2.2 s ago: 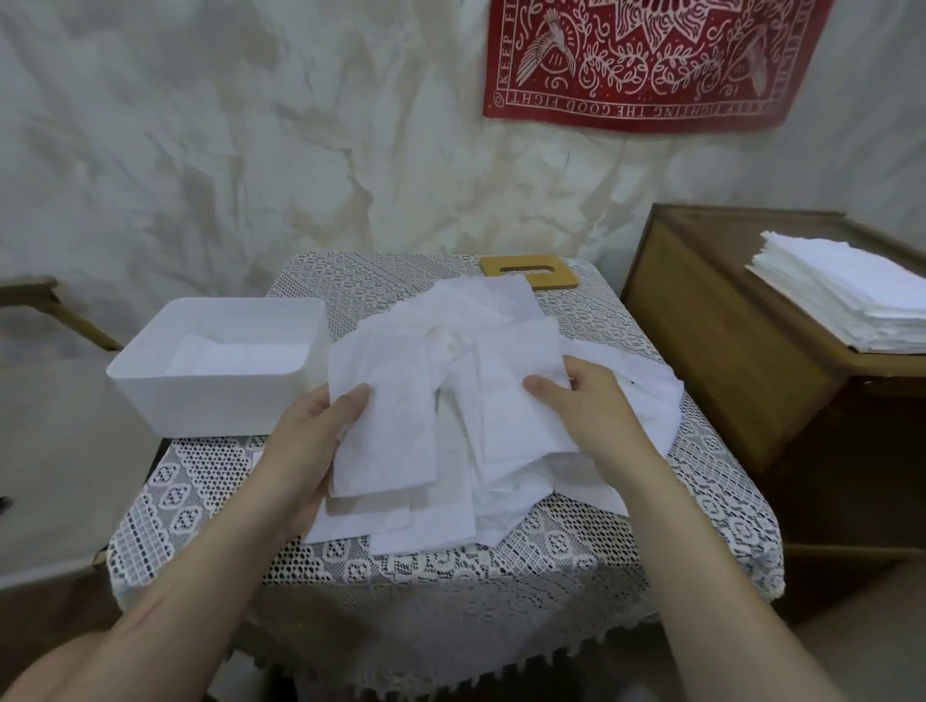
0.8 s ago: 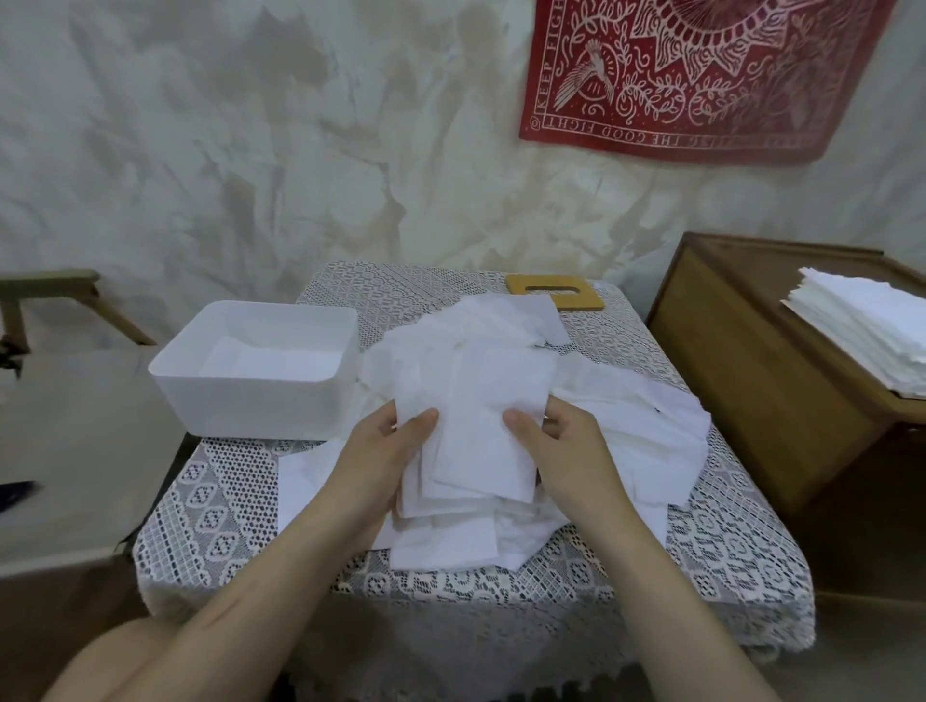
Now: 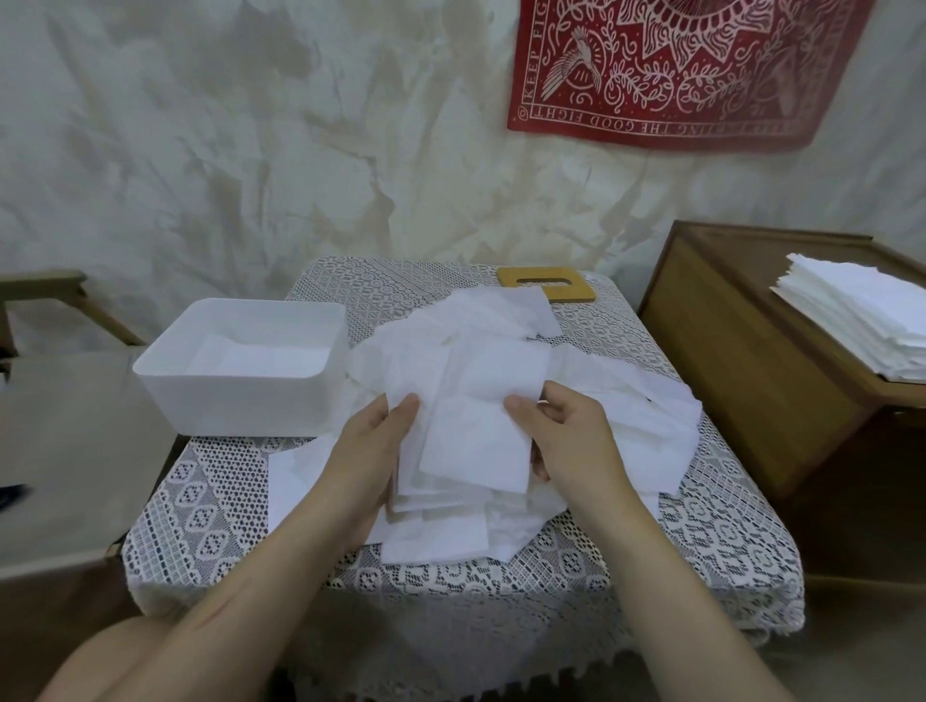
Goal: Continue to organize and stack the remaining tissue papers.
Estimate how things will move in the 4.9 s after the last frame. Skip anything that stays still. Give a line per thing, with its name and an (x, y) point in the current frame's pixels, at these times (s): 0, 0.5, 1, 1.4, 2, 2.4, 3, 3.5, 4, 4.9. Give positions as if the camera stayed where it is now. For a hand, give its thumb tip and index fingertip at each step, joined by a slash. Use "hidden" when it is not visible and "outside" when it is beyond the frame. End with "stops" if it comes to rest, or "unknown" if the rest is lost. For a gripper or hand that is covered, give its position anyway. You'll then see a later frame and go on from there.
stack of white tissues: (431, 430) (453, 431) (452, 431) (443, 428) (405, 411) (394, 414) (415, 414) (444, 422) stops
white tissue sheet: (485, 414) (462, 429) hidden hidden hidden hidden hidden hidden hidden hidden
white tissue sheet: hidden hidden hidden hidden (504, 432) (518, 431) (530, 388) (493, 415) (455, 425) hidden
left hand: (412, 399)/(431, 396) (432, 397)/(446, 394) (433, 411)/(444, 400) (425, 417)/(430, 420) (380, 400)/(395, 399) (372, 402)/(386, 400) (394, 400)/(412, 389) (412, 409)/(433, 389) (428, 424)/(440, 402) (426, 424)/(431, 405)
right hand: (512, 397)/(514, 413) (481, 407)/(480, 414) (476, 400)/(490, 433) (487, 407)/(493, 426) (497, 469)/(500, 430) (544, 424)/(531, 413) (555, 381)/(551, 375) (519, 397)/(520, 413) (482, 405)/(491, 403) (573, 500)/(581, 466)

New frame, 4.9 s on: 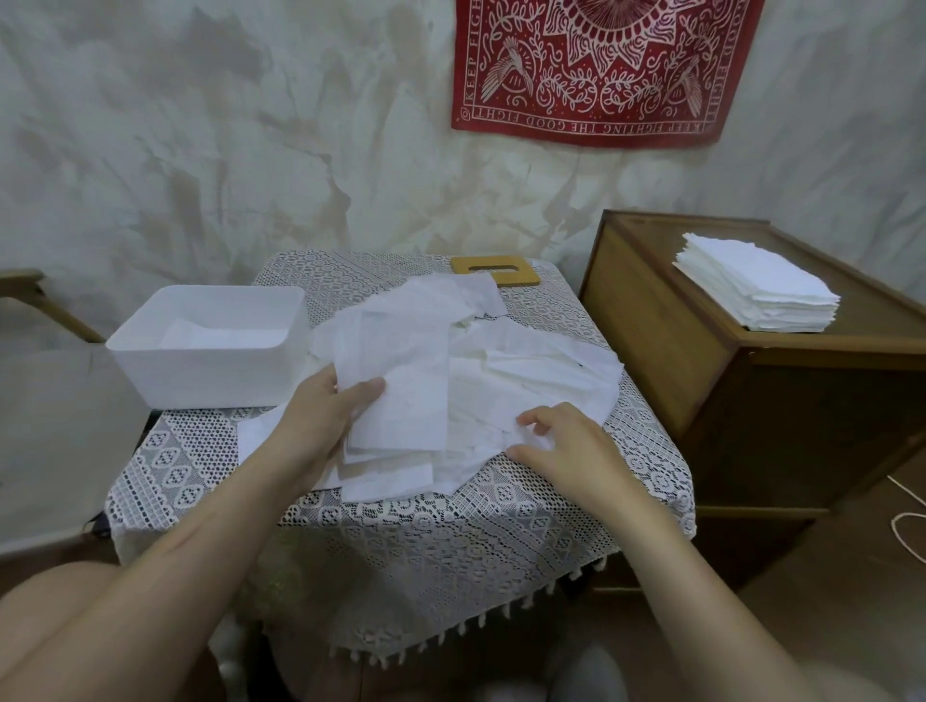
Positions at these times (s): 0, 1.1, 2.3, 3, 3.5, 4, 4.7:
stack of white tissues: (396, 385) (365, 378) (366, 379) (359, 383) (360, 380) (360, 376) (376, 380)
white tissue sheet: hidden hidden hidden hidden (451, 380) (458, 353) (466, 386)
left hand: (379, 385)/(383, 370) (348, 380)/(355, 368) (349, 377)/(353, 366) (340, 379)/(345, 369) (340, 380)/(346, 371) (343, 374)/(350, 367) (359, 379)/(365, 367)
right hand: (507, 443)/(516, 418) (448, 393)/(451, 399) (472, 371)/(470, 376) (404, 395)/(446, 398) (418, 422)/(436, 410) (488, 339)/(489, 336) (479, 387)/(488, 364)

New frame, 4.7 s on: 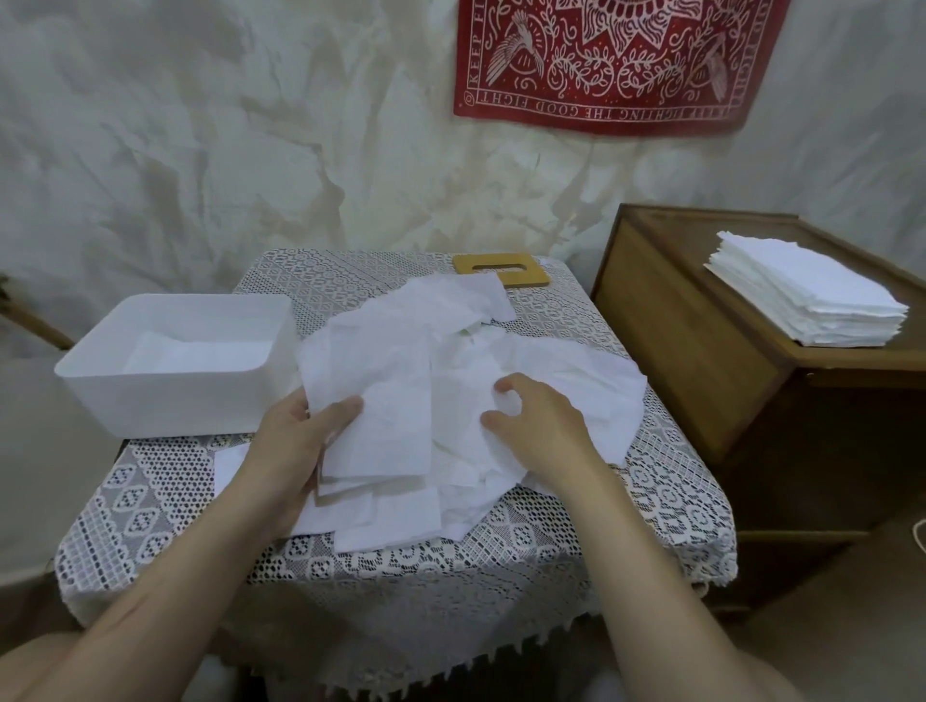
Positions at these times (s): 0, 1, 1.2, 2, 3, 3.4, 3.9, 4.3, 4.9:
stack of white tissues: (373, 402) (373, 404) (374, 404) (394, 403) (403, 412) (408, 421) (421, 404) stops
white tissue sheet: (475, 405) (490, 405) (490, 405) (448, 390) (425, 407) hidden hidden hidden hidden
left hand: (354, 402)/(360, 387) (357, 403)/(362, 388) (356, 403)/(362, 388) (365, 388)/(377, 375) (390, 401)/(382, 381) (382, 409)/(386, 369) (400, 436)/(397, 392) (370, 388)/(366, 359) (387, 397)/(382, 367)
right hand: (490, 407)/(498, 380) (534, 396)/(546, 411) (521, 394)/(529, 402) (463, 388)/(452, 388) (454, 390)/(458, 396) (440, 382)/(423, 390) (453, 383)/(446, 367) (451, 412)/(454, 376) (449, 400)/(464, 396)

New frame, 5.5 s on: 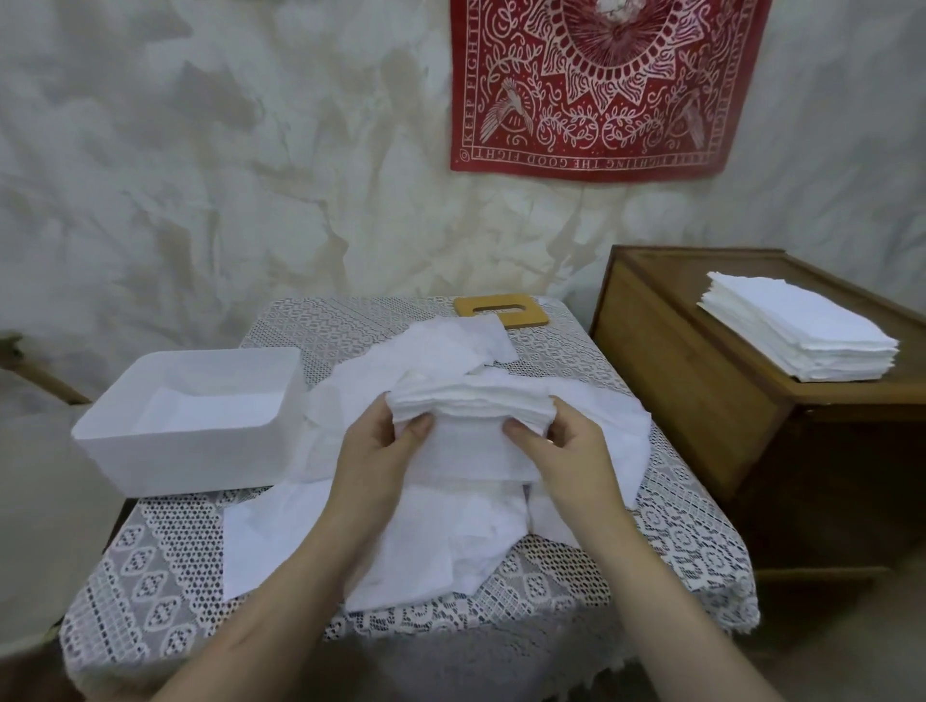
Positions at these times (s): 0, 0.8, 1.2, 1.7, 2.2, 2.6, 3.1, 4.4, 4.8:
stack of white tissues: (470, 430) (445, 461) (418, 496) (442, 416) (465, 426) (468, 414) (468, 419) (442, 433) (449, 457)
left hand: (426, 419)/(432, 395) (428, 467)/(421, 445) (411, 463)/(405, 445) (412, 393)/(415, 386) (449, 371)/(445, 376) (454, 401)/(459, 402) (454, 400)/(456, 392) (393, 426)/(401, 411) (398, 438)/(401, 436)
right hand: (501, 420)/(505, 414) (501, 418)/(494, 408) (438, 423)/(440, 404) (469, 388)/(458, 383) (478, 396)/(474, 395) (483, 393)/(479, 387) (487, 394)/(481, 390) (490, 425)/(482, 403) (486, 417)/(482, 424)

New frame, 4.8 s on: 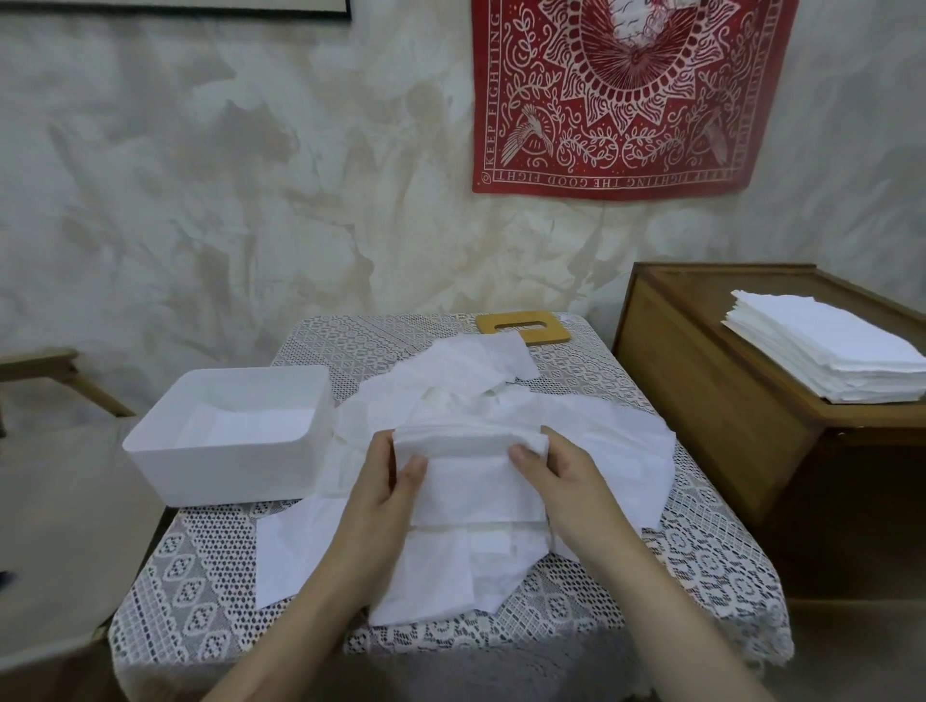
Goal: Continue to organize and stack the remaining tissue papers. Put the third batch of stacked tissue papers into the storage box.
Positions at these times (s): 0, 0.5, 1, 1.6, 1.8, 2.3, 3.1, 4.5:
stack of white tissues: (470, 475) (444, 466) (281, 446) (164, 417) (174, 393) (223, 399) (236, 420) (245, 423)
left hand: (421, 455)/(424, 453) (423, 439)/(409, 416) (251, 439)/(256, 422) (120, 417)/(129, 391) (103, 392)/(77, 355) (164, 404)/(163, 406) (183, 407)/(193, 403) (386, 501)/(391, 497)
right hand: (507, 436)/(503, 442) (484, 446)/(475, 431) (352, 430)/(358, 384) (244, 413)/(218, 415) (260, 394)/(237, 379) (288, 399)/(271, 390) (294, 408)/(284, 417) (430, 516)/(446, 463)

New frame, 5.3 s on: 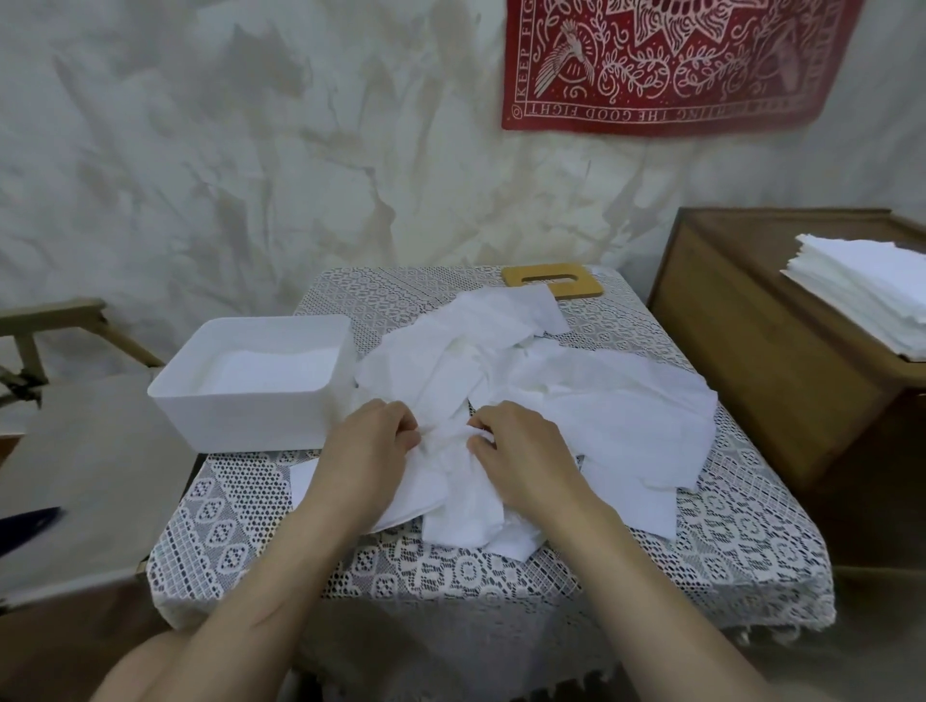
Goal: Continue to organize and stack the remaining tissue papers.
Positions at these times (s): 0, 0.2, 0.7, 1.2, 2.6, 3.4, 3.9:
small bunch of white tissues: (412, 478) (440, 459) (436, 468) (466, 454) (480, 412) (409, 417) (405, 423)
left hand: (411, 423)/(409, 432) (441, 406)/(440, 417) (392, 423)/(399, 401) (423, 405)/(433, 391) (462, 385)/(462, 412) (412, 405)/(417, 394) (399, 403)/(413, 398)
right hand: (480, 431)/(476, 437) (509, 409)/(500, 410) (520, 424)/(511, 411) (532, 405)/(520, 397) (510, 370)/(507, 399) (487, 455)/(500, 453) (536, 449)/(534, 389)

